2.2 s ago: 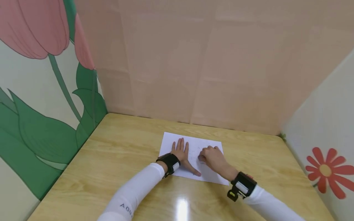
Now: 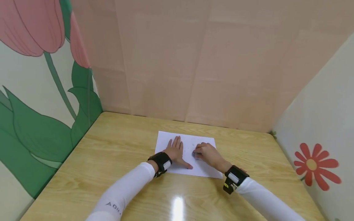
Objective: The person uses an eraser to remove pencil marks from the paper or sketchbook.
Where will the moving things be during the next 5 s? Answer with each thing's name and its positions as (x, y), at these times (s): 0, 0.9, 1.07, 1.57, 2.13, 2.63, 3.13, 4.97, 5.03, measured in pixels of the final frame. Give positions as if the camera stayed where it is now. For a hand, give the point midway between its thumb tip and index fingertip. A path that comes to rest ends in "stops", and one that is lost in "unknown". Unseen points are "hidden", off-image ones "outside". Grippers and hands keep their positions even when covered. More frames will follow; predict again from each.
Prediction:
small eraser: (194, 153) (195, 157) (193, 155) (193, 156) (192, 156) (193, 156) (193, 156) (204, 162) (203, 162)

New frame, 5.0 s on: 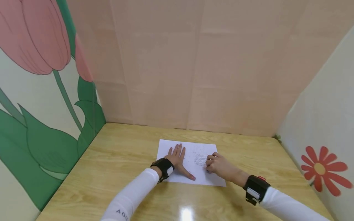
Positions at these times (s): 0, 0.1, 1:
small eraser: (207, 169) (206, 169) (200, 164)

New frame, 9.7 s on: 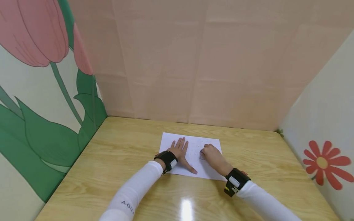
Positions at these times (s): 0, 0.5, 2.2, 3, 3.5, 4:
small eraser: (202, 154) (202, 153) (200, 159) (205, 162) (208, 163) hidden
left hand: (201, 156) (203, 157) (193, 155) stops
right hand: (213, 153) (211, 154) (210, 161) unknown

